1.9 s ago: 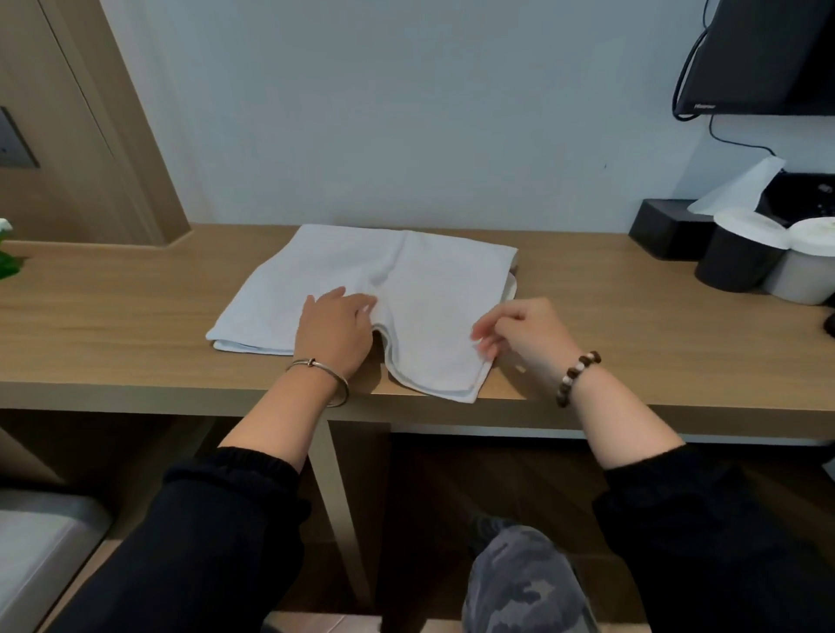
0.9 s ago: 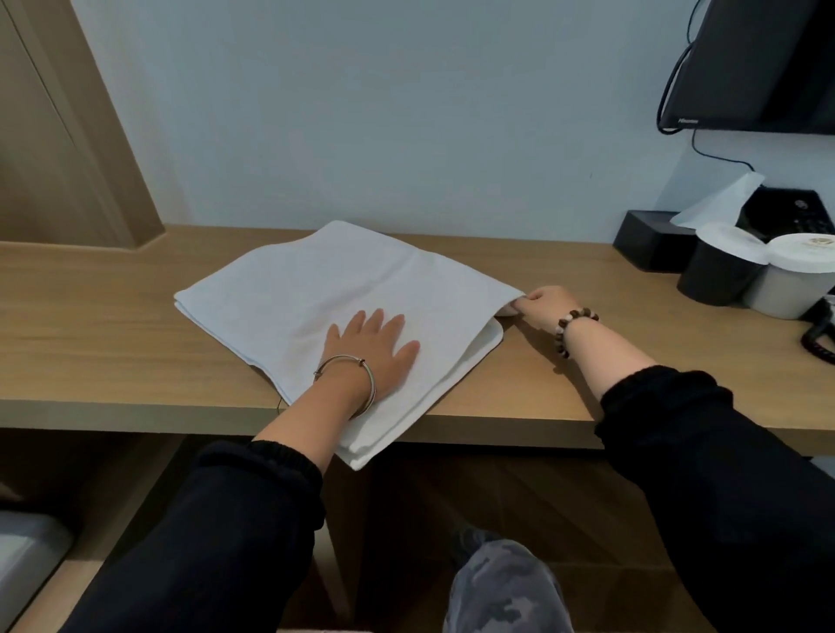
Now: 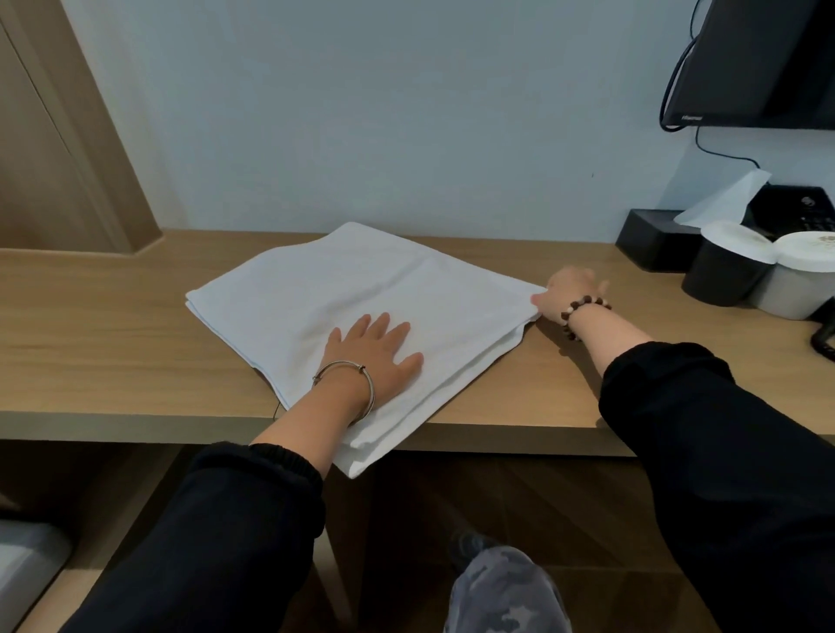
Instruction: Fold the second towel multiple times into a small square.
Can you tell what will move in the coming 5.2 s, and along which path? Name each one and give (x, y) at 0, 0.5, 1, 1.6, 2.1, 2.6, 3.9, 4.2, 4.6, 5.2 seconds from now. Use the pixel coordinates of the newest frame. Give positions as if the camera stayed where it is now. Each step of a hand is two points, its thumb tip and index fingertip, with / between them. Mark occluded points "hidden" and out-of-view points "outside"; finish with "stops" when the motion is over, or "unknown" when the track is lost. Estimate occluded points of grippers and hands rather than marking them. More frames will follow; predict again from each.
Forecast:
white towel: (365, 313) (383, 306) (382, 314) (380, 320) (381, 305) (377, 303) (375, 310) (374, 311) (378, 313) (383, 313)
left hand: (414, 350)/(406, 318) (430, 373)/(424, 346) (357, 399)/(382, 389) (348, 449)/(359, 445) (365, 405)/(355, 408) (353, 384)/(340, 381) (336, 417)/(328, 420) (319, 425)/(323, 425) (341, 360)/(316, 396) (343, 392)/(347, 396)
right hand: (538, 296)/(554, 302) (465, 328)/(464, 305) (456, 365)/(457, 324) (466, 360)/(471, 302) (493, 335)/(499, 310) (512, 316)/(534, 304) (549, 319)/(534, 326) (547, 319)/(533, 326) (549, 329)/(544, 327) (509, 344)/(486, 337)

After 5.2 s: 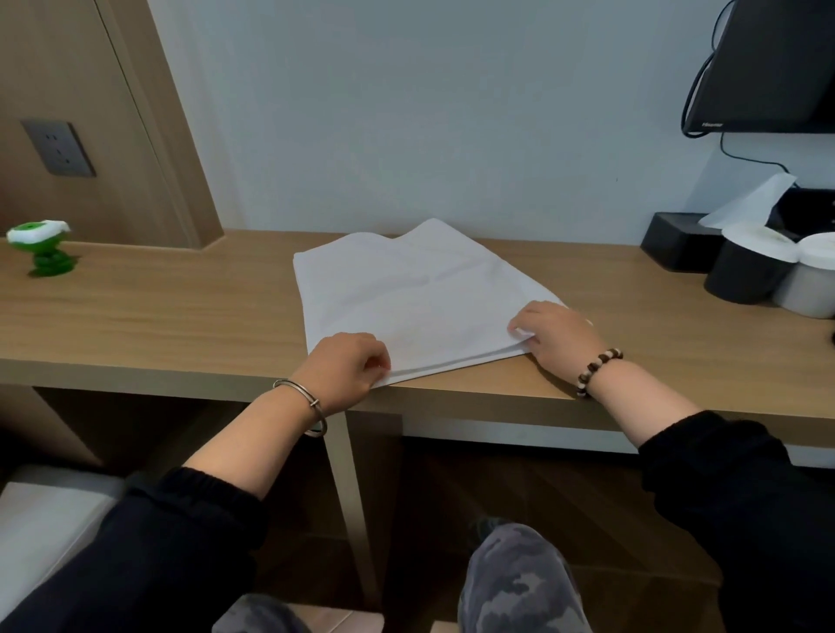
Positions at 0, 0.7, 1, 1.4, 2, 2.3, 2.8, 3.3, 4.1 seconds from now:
white towel: (417, 298) (421, 301) (424, 304) (436, 315) (444, 297) (469, 304) (494, 312) (451, 307) (433, 298)
left hand: (382, 363)/(385, 367) (397, 378)/(393, 371) (395, 377)/(391, 376) (406, 328)/(398, 345) (385, 335)/(378, 327) (445, 352)/(455, 359) (333, 306)/(332, 296) (281, 315)/(296, 314) (312, 329)/(322, 311)
right hand: (530, 329)/(509, 323) (523, 342)/(509, 350) (509, 335)/(514, 352) (452, 351)/(479, 324) (449, 325)/(464, 302) (517, 303)/(516, 262) (436, 332)/(437, 305) (443, 336)/(425, 311) (442, 363)/(427, 339)

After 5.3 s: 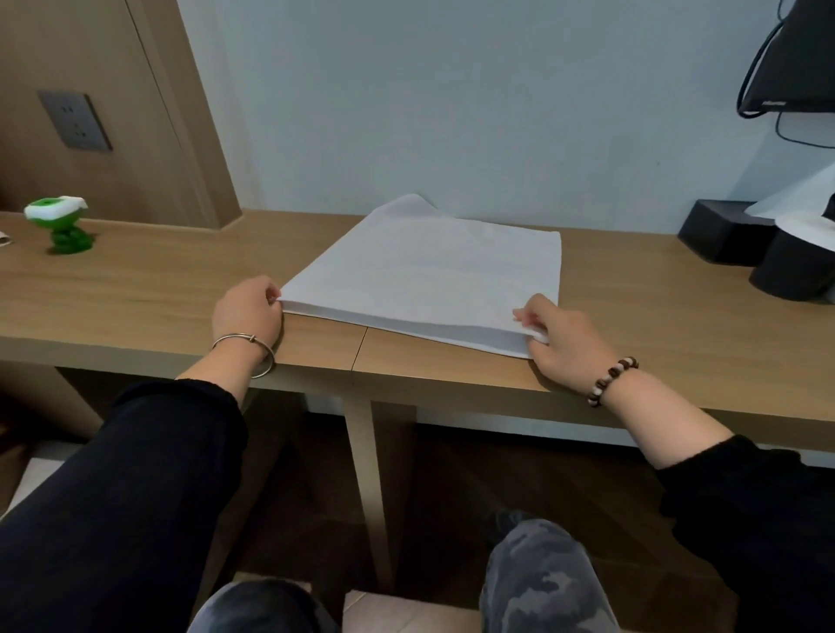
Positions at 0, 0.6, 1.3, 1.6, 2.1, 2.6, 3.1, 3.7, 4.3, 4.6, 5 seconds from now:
white towel: (437, 274) (433, 278) (432, 275) (432, 275) (428, 275) (402, 280) (402, 278) (413, 279) (435, 292) stops
left hand: (271, 300)/(278, 296) (260, 299)/(271, 300) (257, 298)/(271, 299) (263, 295)/(270, 302) (315, 296)/(323, 295) (444, 328)/(419, 302) (451, 335)/(441, 302) (392, 305)/(395, 308) (407, 328)/(400, 298) (409, 330)/(406, 299) (406, 333)/(391, 298)
right hand: (529, 335)/(522, 324) (536, 343)/(524, 336) (538, 345)/(533, 348) (521, 346)/(524, 348) (516, 347)/(517, 353) (502, 325)/(479, 322) (507, 328)/(505, 336) (482, 314)/(488, 330) (550, 323)/(505, 307) (552, 330)/(538, 321) (428, 312)/(421, 293)

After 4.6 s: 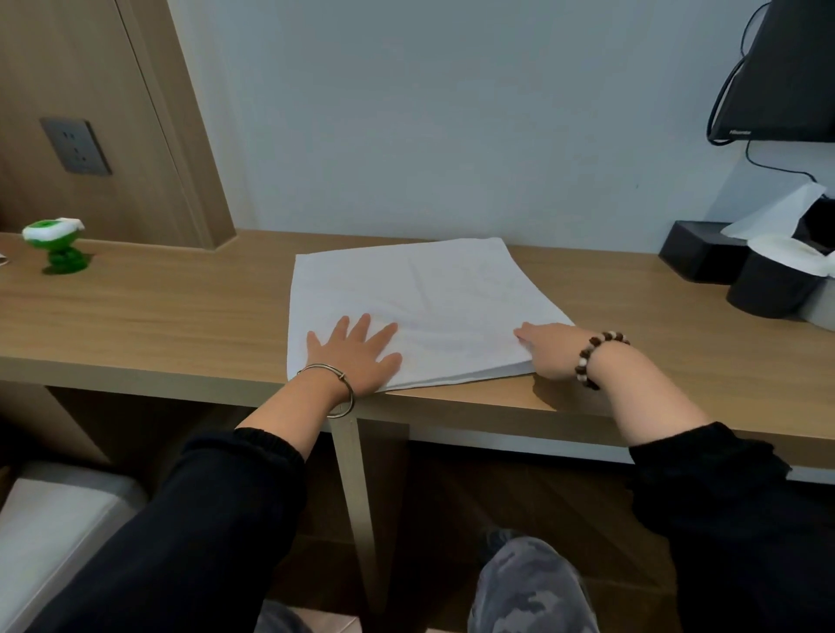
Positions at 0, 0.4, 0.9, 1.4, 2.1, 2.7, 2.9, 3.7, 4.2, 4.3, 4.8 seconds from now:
white towel: (424, 313) (422, 308) (432, 317) (432, 324) (433, 358) (437, 350) (437, 347) (428, 342) (418, 332) (417, 330) (423, 335)
left hand: (396, 348)/(394, 318) (393, 352)/(379, 317) (386, 329)/(381, 332) (391, 340)/(378, 308) (373, 323)/(380, 319) (408, 324)/(398, 301) (408, 323)/(398, 300) (390, 313)/(382, 297) (384, 314)/(367, 328) (384, 327)/(374, 346) (372, 322)/(362, 321)
right hand: (535, 348)/(522, 339) (415, 330)/(408, 312) (515, 322)/(521, 326) (442, 304)/(437, 288) (442, 309)/(464, 322) (578, 315)/(598, 300) (489, 306)/(496, 272) (457, 361)/(462, 373) (487, 326)/(482, 304) (480, 310)/(479, 286) (463, 332)/(487, 288)

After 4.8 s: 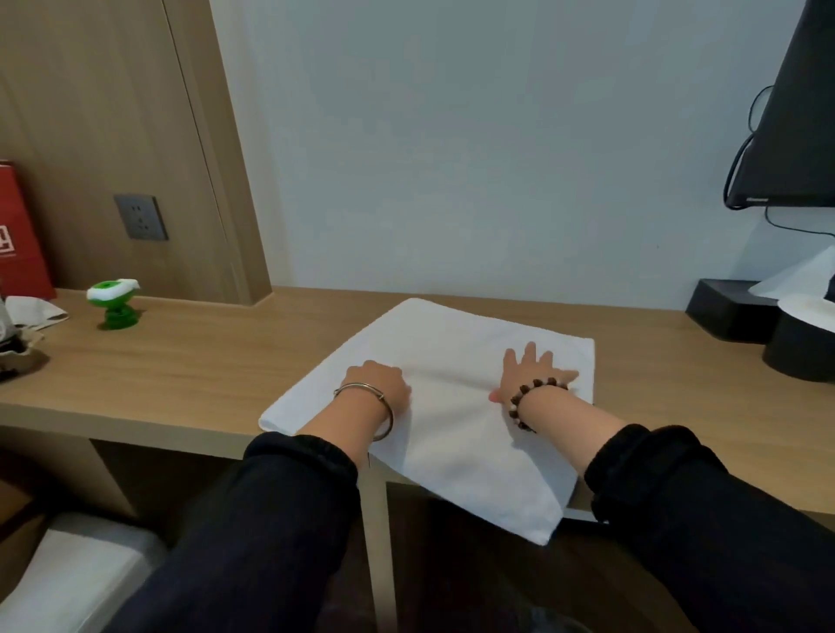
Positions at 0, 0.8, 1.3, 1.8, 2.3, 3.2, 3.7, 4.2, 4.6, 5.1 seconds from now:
white towel: (450, 394) (457, 401) (468, 406) (457, 405) (461, 395) (473, 357) stops
left hand: (401, 381)/(390, 380) (397, 381)/(384, 358) (414, 342)/(408, 323) (374, 325)/(363, 313) (364, 311)/(363, 310) (352, 359)/(356, 357) (427, 373)/(426, 367) (416, 366)/(421, 364) (407, 361)/(417, 363) (410, 368)/(413, 376)
right hand: (491, 392)/(513, 347) (507, 369)/(514, 354) (428, 351)/(427, 332) (509, 318)/(515, 313) (520, 315)/(529, 314) (592, 369)/(583, 362) (504, 364)/(502, 365) (510, 363)/(510, 368) (515, 364)/(516, 375) (521, 355)/(525, 369)

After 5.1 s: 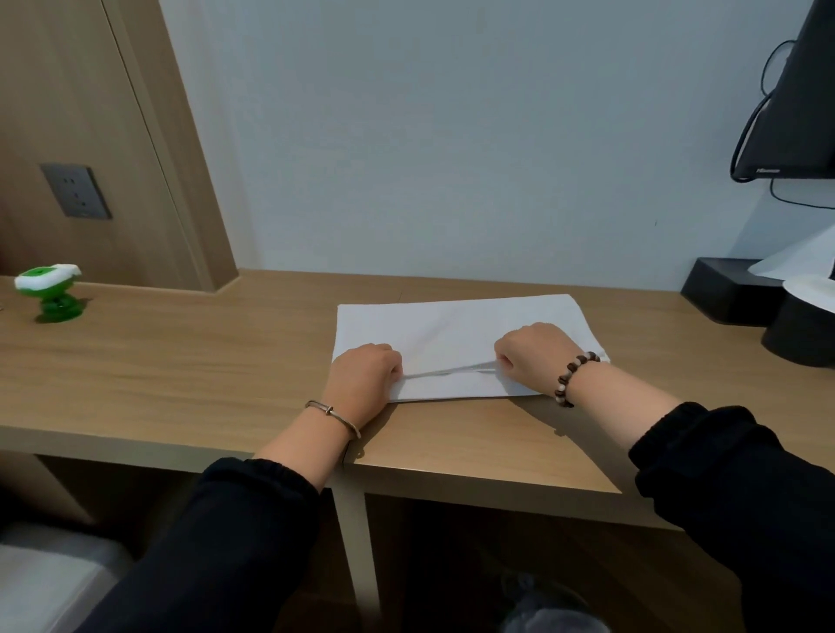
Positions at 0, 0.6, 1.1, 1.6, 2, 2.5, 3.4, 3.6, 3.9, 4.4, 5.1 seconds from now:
white towel: (459, 347) (459, 348) (451, 349) (451, 349) (454, 348) (456, 346) (459, 356) (463, 353) (471, 357) stops
left hand: (391, 362)/(394, 371) (449, 370)/(458, 342) (446, 369)/(458, 346) (446, 369)/(457, 346) (408, 364)/(429, 348) (337, 360)/(354, 346) (340, 383)/(355, 379) (342, 385)/(360, 375) (343, 382)/(357, 370) (333, 402)/(358, 376) (327, 401)/(354, 379)
right hand: (512, 346)/(517, 361) (521, 364)/(523, 382) (593, 352)/(582, 360) (596, 357)/(592, 370) (599, 357)/(591, 374) (594, 345)/(583, 355) (568, 356)/(555, 365) (547, 341)/(527, 344) (542, 376)/(528, 374) (547, 372)/(533, 372) (513, 392)/(471, 365)

